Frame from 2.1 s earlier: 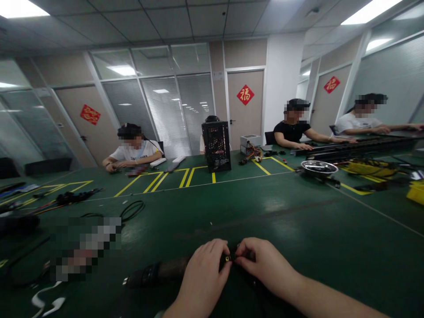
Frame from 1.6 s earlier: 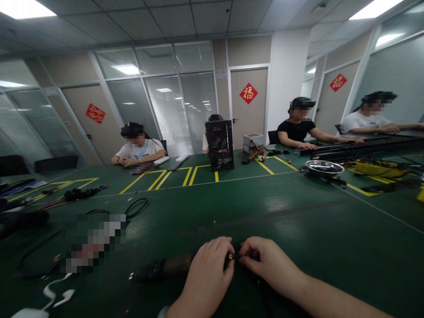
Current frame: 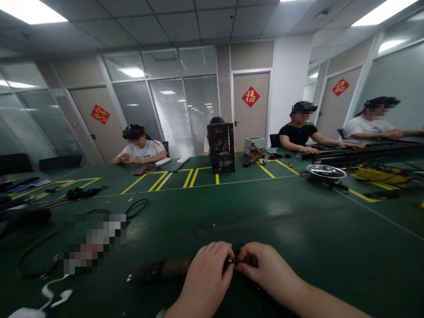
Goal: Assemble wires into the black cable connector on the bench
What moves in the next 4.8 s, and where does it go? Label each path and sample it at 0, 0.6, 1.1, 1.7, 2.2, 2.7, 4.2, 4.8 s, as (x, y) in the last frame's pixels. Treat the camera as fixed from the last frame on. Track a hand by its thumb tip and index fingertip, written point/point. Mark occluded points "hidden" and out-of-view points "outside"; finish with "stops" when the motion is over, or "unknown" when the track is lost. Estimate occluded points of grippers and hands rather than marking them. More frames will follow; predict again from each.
right hand: (242, 268)/(241, 267) (242, 264)/(241, 265) (242, 261)/(241, 265) stops

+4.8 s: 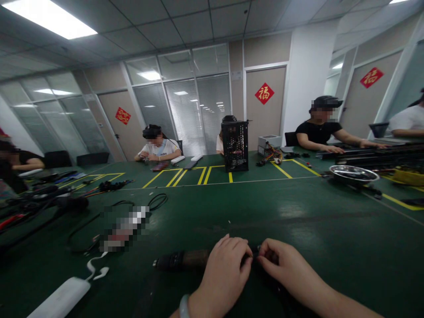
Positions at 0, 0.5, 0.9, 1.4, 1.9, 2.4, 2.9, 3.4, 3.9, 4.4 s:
left hand: (247, 260)/(253, 258) (247, 261)/(253, 258) (248, 262)/(253, 260) (172, 216)/(165, 211) (160, 223)/(159, 215) (247, 260)/(250, 253) (249, 257)/(251, 257) (249, 260)/(252, 258) (250, 260)/(252, 258) (249, 259)/(251, 254)

